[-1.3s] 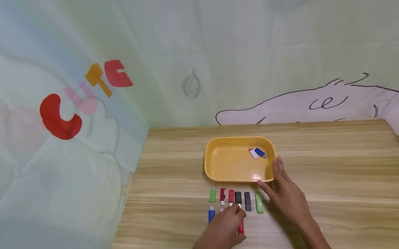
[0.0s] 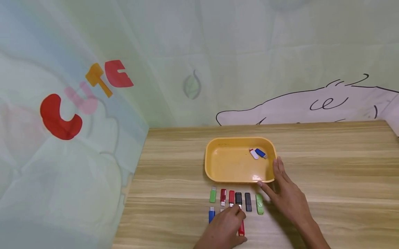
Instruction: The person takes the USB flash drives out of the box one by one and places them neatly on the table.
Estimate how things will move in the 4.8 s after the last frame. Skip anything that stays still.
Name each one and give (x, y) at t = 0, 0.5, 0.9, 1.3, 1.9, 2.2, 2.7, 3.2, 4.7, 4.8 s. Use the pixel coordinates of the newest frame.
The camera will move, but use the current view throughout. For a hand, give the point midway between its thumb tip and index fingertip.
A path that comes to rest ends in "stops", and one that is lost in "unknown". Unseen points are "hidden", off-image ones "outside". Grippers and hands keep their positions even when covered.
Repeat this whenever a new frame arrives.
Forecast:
left hand: (239, 228) (239, 227) (237, 216) (233, 204) (231, 184) (231, 178) (233, 168) (236, 159) (246, 154) (246, 154)

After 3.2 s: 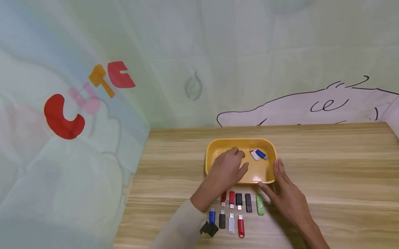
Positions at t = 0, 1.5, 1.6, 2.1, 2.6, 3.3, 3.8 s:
left hand: (237, 160) (247, 155) stops

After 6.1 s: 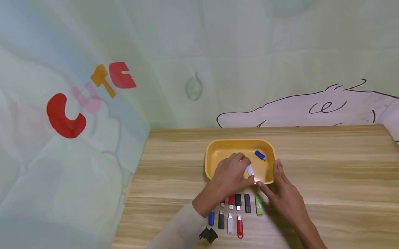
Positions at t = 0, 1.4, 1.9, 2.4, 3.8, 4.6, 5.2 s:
white USB drive with red trim: (250, 169) (250, 190) (251, 202) (249, 210) (251, 227) stops
left hand: (243, 169) (243, 190) (245, 202) (243, 210) (246, 228) stops

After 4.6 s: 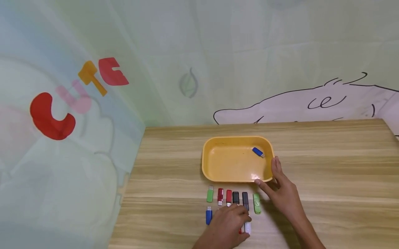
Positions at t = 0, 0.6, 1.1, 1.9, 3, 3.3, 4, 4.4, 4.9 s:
left hand: (242, 228) (242, 227) (243, 227) (240, 205) (237, 172) (238, 163) (245, 150) (248, 150) (250, 156)

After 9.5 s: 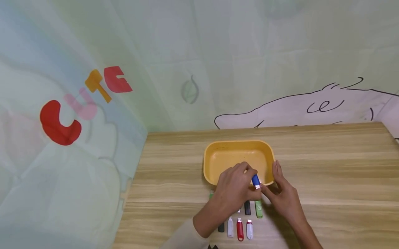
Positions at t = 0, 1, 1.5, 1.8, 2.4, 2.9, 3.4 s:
blue USB flash drive: (256, 181) (258, 206) (260, 218) (262, 225) (263, 234) stops
left hand: (249, 180) (252, 204) (254, 218) (257, 225) (258, 233) stops

